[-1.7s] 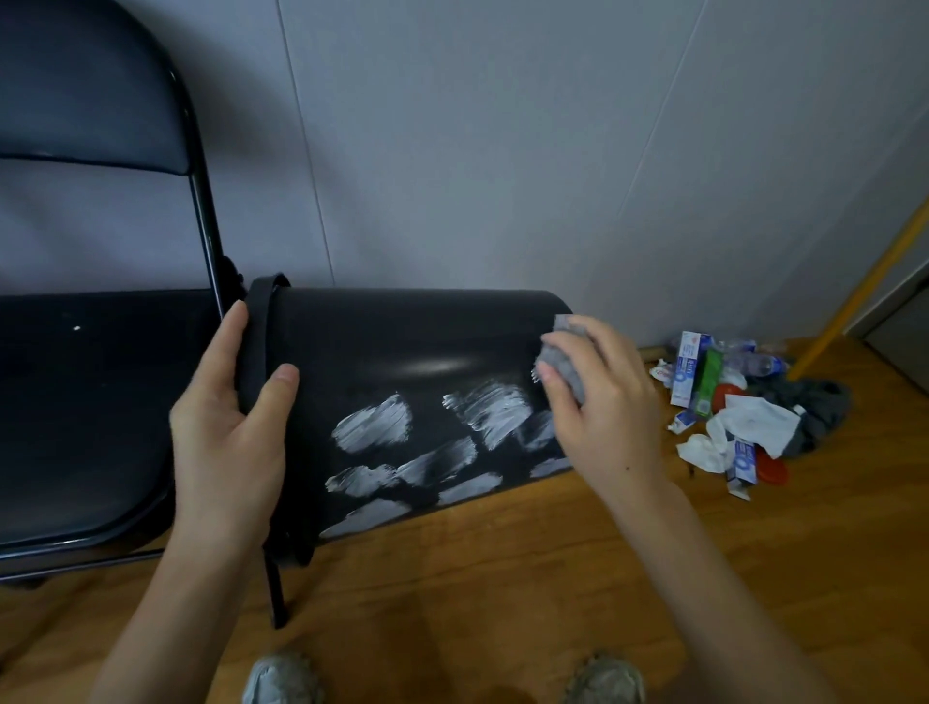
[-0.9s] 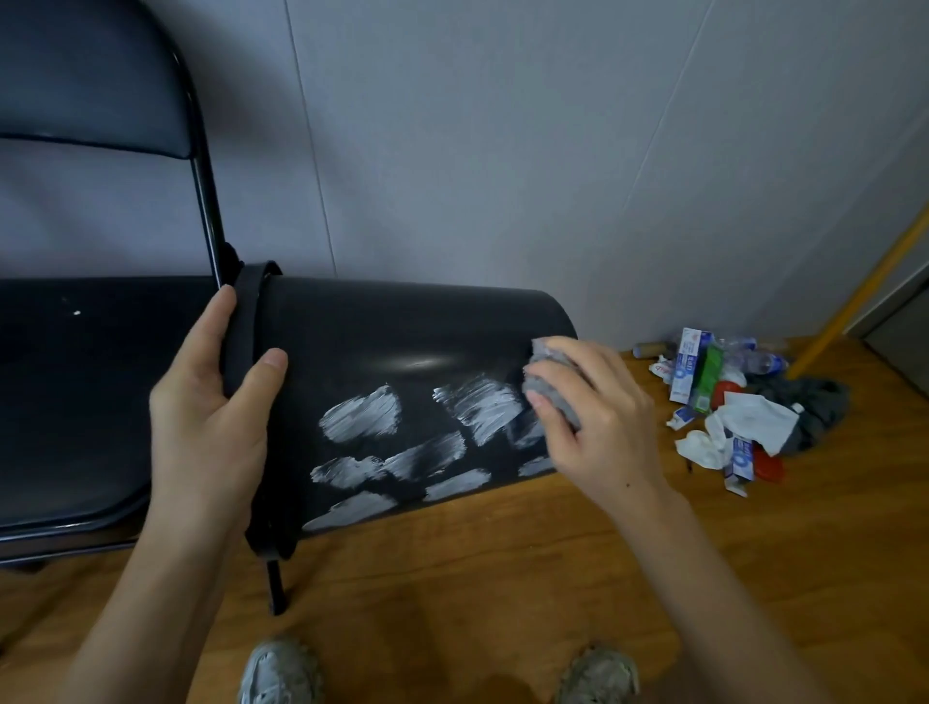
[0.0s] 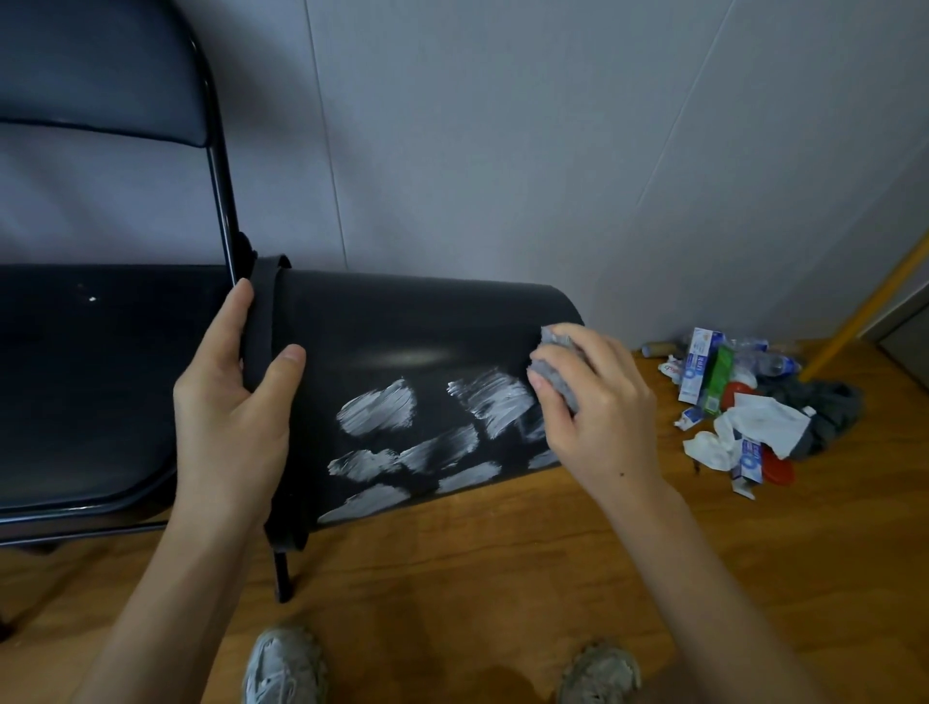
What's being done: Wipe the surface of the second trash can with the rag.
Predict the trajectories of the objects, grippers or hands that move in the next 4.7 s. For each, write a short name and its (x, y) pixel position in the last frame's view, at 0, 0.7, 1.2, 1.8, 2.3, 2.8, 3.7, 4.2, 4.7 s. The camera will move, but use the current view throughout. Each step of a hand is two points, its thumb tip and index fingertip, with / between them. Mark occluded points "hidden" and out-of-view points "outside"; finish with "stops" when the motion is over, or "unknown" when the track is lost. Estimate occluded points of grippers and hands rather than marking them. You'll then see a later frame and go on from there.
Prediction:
black plastic trash can: (414, 389) (416, 395) (421, 390) (445, 392) (458, 416) (453, 406) (444, 392) stops
crumpled gray rag: (560, 369) (544, 358) (596, 346) (637, 347) (643, 350) (639, 352) (553, 361) (594, 330) (547, 356)
left hand: (294, 337)/(237, 265) (302, 345)/(245, 274) (307, 349)/(248, 273) (293, 339)/(282, 310) (334, 340)/(302, 280) (346, 344)/(361, 331) (350, 354)/(353, 326) stops
right hand: (541, 365)/(540, 347) (521, 355)/(523, 335) (575, 333)/(581, 317) (619, 331)/(616, 322) (625, 331)/(622, 325) (620, 331)/(619, 320) (530, 351)/(550, 305) (553, 344)/(593, 297) (521, 349)/(538, 317)

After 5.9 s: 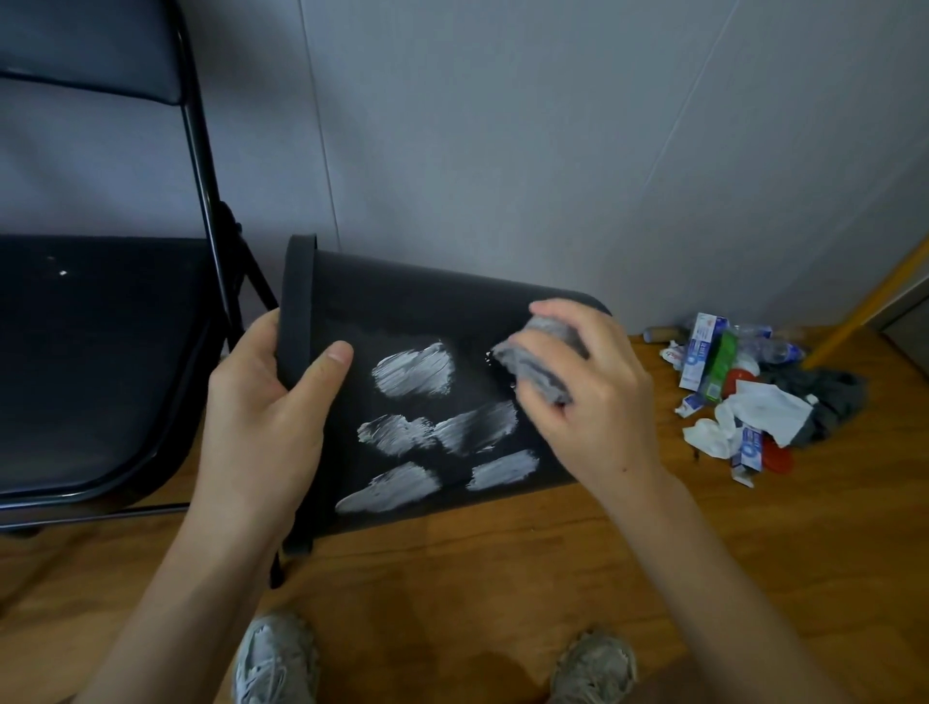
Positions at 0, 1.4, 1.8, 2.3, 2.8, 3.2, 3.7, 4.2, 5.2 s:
black plastic trash can: (443, 386) (446, 391) (455, 397) (447, 400) (444, 406) (453, 406) (443, 400) (446, 408) (399, 380)
crumpled gray rag: (539, 360) (508, 374) (464, 358) (424, 387) (444, 384) (434, 372) (427, 372) (425, 390) (452, 393)
left hand: (343, 334)/(346, 302) (354, 349)/(352, 308) (372, 345)/(373, 312) (362, 344)/(370, 315) (378, 357)/(389, 329) (367, 350)/(380, 323) (353, 343)/(369, 318) (366, 353)/(381, 324) (330, 337)/(331, 302)
right hand: (517, 362)/(517, 329) (486, 383)/(487, 352) (447, 368)/(452, 327) (410, 396)/(410, 366) (420, 386)/(423, 358) (409, 382)/(412, 347) (403, 383)/(403, 353) (395, 396)/(399, 363) (428, 396)/(433, 358)

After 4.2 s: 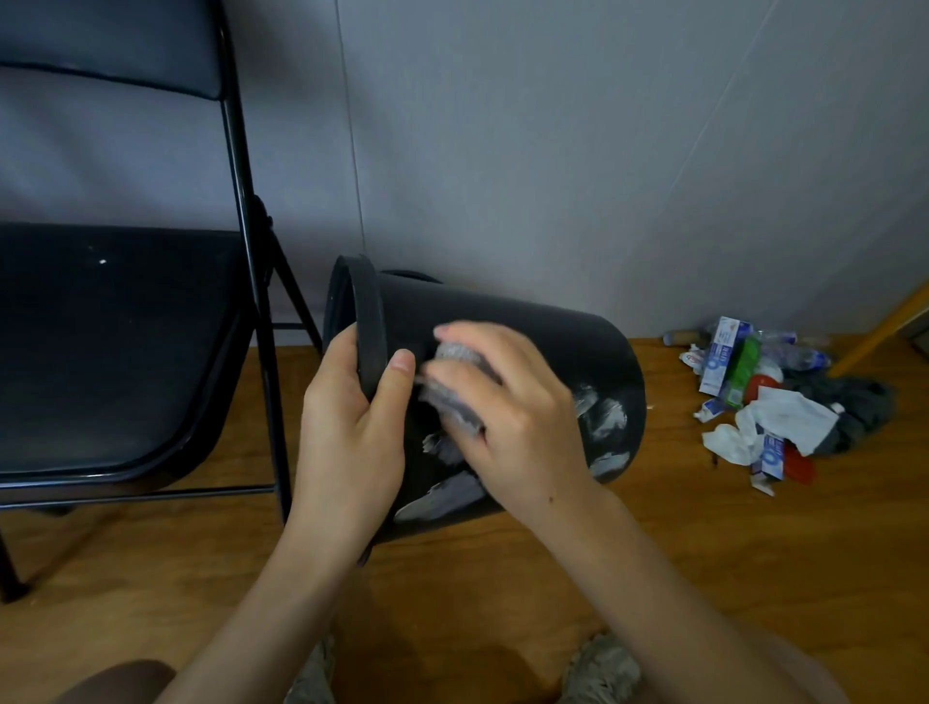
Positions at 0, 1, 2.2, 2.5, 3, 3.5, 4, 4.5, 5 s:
black plastic trash can: (482, 401) (440, 371) (445, 358) (449, 352) (449, 360) (429, 353) (445, 366) (423, 366) (428, 365)
crumpled gray rag: (459, 383) (485, 387) (578, 349) (558, 354) (521, 370) (583, 344) (598, 321) (595, 363) (557, 375)
left hand: (406, 344)/(420, 316) (373, 327)/(376, 293) (315, 299)/(341, 284) (317, 299)/(341, 282) (313, 300)/(340, 285) (293, 291)/(324, 275) (322, 302)/(344, 285) (287, 294)/(315, 275) (295, 298)/(318, 279)
right hand: (429, 388)/(433, 356) (461, 389)/(467, 352) (561, 353)/(571, 323) (536, 361)/(547, 327) (500, 374)/(508, 338) (560, 343)/(570, 312) (588, 320)/(592, 293) (573, 374)/(579, 337) (537, 384)/(542, 347)

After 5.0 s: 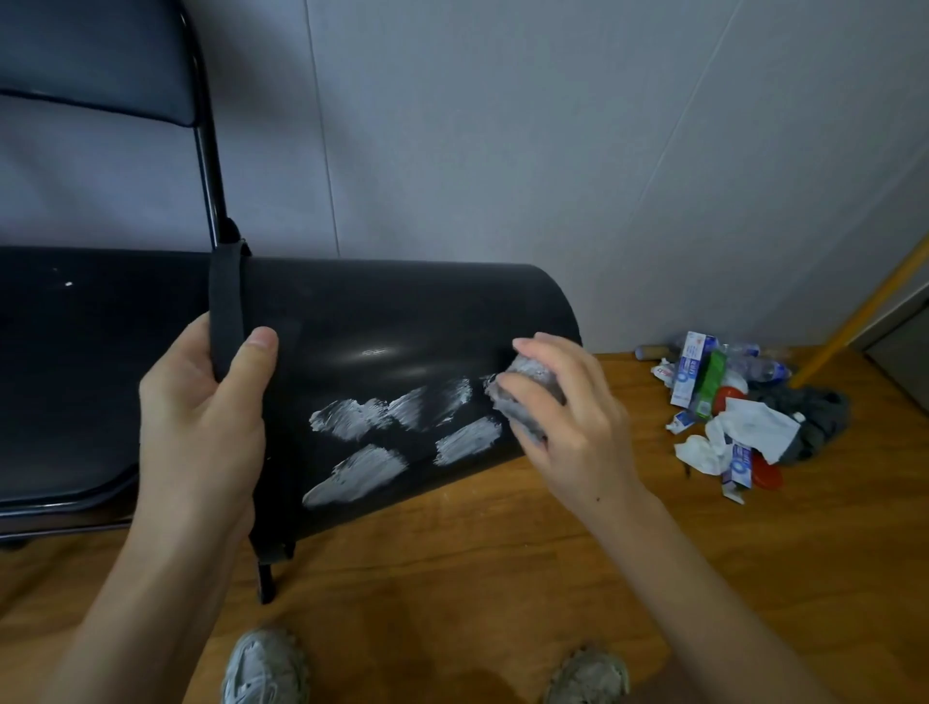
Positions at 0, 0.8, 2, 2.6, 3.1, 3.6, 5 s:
black plastic trash can: (395, 385) (398, 386) (402, 394) (409, 402) (412, 395) (410, 394) (395, 388)
crumpled gray rag: (523, 392) (511, 388) (447, 410) (460, 399) (442, 423) (458, 416) (449, 393)
left hand: (264, 322)/(286, 304) (280, 325)/(302, 313) (293, 331)/(314, 312) (312, 338)/(333, 324) (308, 332)/(330, 318) (302, 326)/(325, 309) (272, 323)/(294, 309)
right hand: (503, 401)/(508, 366) (494, 396)/(498, 358) (423, 410)/(428, 383) (441, 402)/(446, 374) (429, 411)/(440, 379) (443, 418)/(439, 380) (431, 418)/(433, 375)

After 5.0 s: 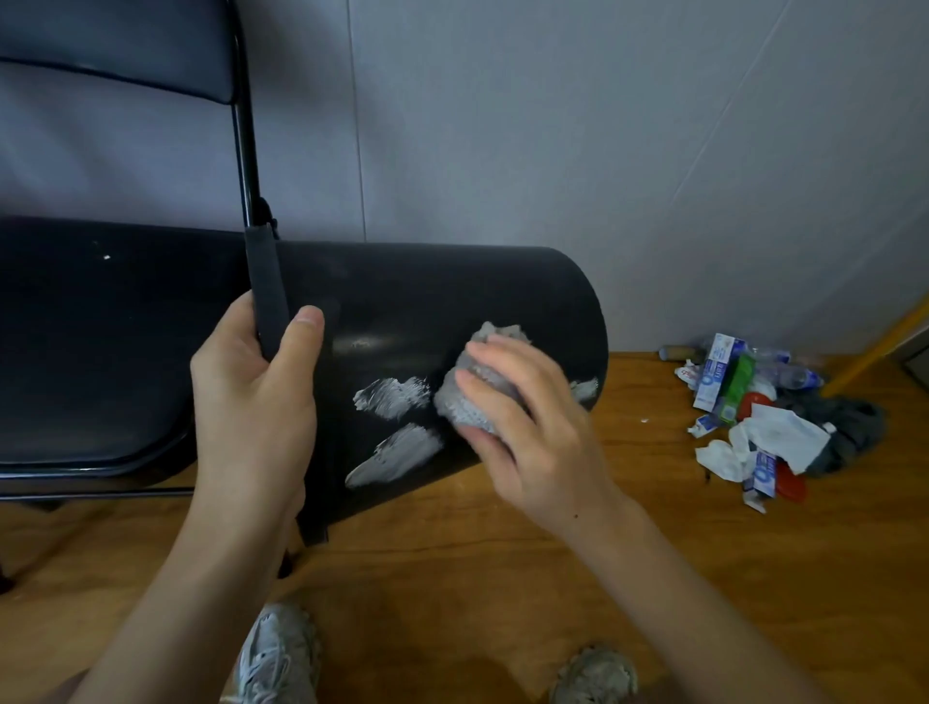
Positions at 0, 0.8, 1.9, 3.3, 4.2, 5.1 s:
black plastic trash can: (428, 372) (420, 361) (437, 365) (432, 372) (456, 381) (426, 361)
crumpled gray rag: (480, 380) (476, 368) (433, 388) (456, 316) (497, 395) (606, 356)
left hand: (310, 299)/(333, 285) (313, 291)/(331, 273) (362, 302)/(379, 296) (407, 342)/(408, 300) (367, 318)/(390, 303) (304, 279)/(320, 272)
right hand: (461, 405)/(465, 361) (459, 375)/(457, 349) (408, 396)/(411, 365) (431, 300)/(438, 276) (476, 415)/(461, 392) (592, 342)/(608, 310)

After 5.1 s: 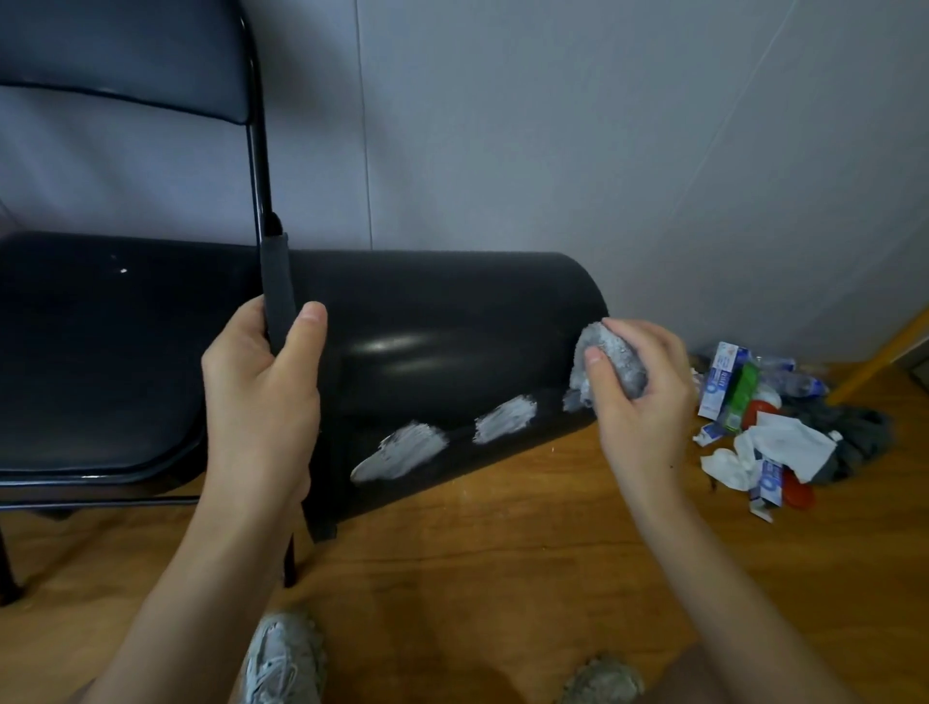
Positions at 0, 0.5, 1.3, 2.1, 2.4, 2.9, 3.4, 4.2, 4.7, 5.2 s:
black plastic trash can: (433, 370) (442, 354) (450, 344) (455, 346) (463, 345) (467, 367) (474, 368) (476, 377) (474, 394) (471, 385)
crumpled gray rag: (607, 364) (621, 362) (623, 360) (422, 408) (424, 395) (415, 405) (404, 434) (413, 396) (430, 314) (422, 446)
left hand: (317, 293)/(333, 286) (408, 374)/(366, 266) (378, 319)/(372, 268) (354, 305)/(351, 278) (365, 307)/(359, 271) (383, 320)/(386, 291) (379, 313)/(386, 290) (390, 312)/(396, 298) (409, 343)/(423, 315) (356, 318)/(384, 342)
right hand: (593, 351)/(608, 320) (617, 339)/(631, 318) (618, 339)/(632, 315) (397, 418)/(393, 395) (402, 396)/(404, 371) (401, 411)/(408, 366) (386, 442)/(386, 414) (398, 390)/(404, 359) (410, 306)/(410, 277) (407, 458)/(401, 421)

